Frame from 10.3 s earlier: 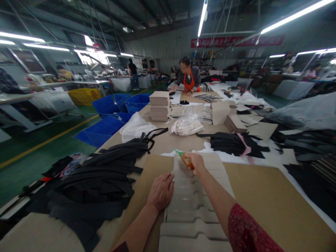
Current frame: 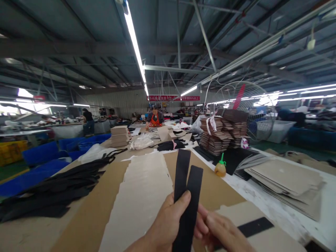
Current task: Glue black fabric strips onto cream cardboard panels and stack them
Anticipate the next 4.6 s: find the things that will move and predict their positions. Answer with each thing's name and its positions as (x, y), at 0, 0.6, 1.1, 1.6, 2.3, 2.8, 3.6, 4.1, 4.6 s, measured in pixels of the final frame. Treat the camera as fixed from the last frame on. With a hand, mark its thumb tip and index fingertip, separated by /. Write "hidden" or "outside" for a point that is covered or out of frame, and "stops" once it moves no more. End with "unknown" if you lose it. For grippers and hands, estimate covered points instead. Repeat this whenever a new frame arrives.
black fabric strip: (190, 210) (222, 237) outside outside (295, 246) (260, 235) (240, 211) (258, 218) (248, 229)
black fabric strip: (180, 196) (209, 224) (229, 251) (205, 231) (200, 240) (207, 246) (191, 218) (195, 216) (205, 215)
left hand: (192, 188)/(206, 213) (227, 229)/(226, 235) outside (218, 232)/(217, 240) (222, 246)/outside (212, 211)/(227, 242) (210, 219)/(214, 241) (220, 217)/(208, 222) (234, 224)/(223, 218)
right hand: (205, 215)/(196, 230) (234, 201)/(235, 212) (260, 222)/(248, 210) (261, 233)/(256, 237) (283, 232)/(281, 230) (292, 220)/(288, 204) (279, 202)/(279, 199) (301, 214)/(305, 218) (298, 250)/(298, 225)

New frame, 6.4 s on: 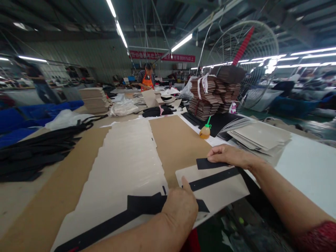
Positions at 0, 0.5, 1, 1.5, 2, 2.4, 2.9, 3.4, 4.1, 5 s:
black fabric strip: (218, 163) (201, 168) (191, 172) (190, 172) (190, 172) (190, 172) (190, 173) (200, 167) stops
black fabric strip: hidden hidden (163, 210) (162, 208) (198, 194) (199, 194) stops
right hand: (208, 160)/(210, 162) (188, 170)/(189, 171) (187, 173)/(187, 172) (187, 172)/(187, 171) (187, 172)/(188, 171) (187, 172)/(188, 172) (187, 172)/(189, 172) (217, 168)/(211, 162) (228, 161)/(229, 158) (228, 160)/(224, 159)

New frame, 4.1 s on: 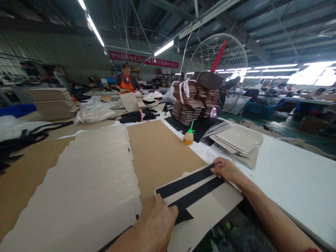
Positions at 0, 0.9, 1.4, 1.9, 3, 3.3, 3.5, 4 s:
black fabric strip: (182, 215) (182, 215) (160, 218) (138, 221) hidden hidden (120, 179) hidden
cream cardboard panel: (200, 204) (200, 204) (200, 204) (200, 204) (197, 205) (200, 206) (197, 205) (192, 224)
left hand: outside/(170, 218) (158, 247)/(169, 218) unknown
right hand: (212, 170)/(213, 167) (212, 168)/(209, 167) (207, 182)/(187, 173) (206, 183)/(187, 175) (219, 179)/(211, 178) (223, 174)/(216, 171) (225, 180)/(218, 174) outside

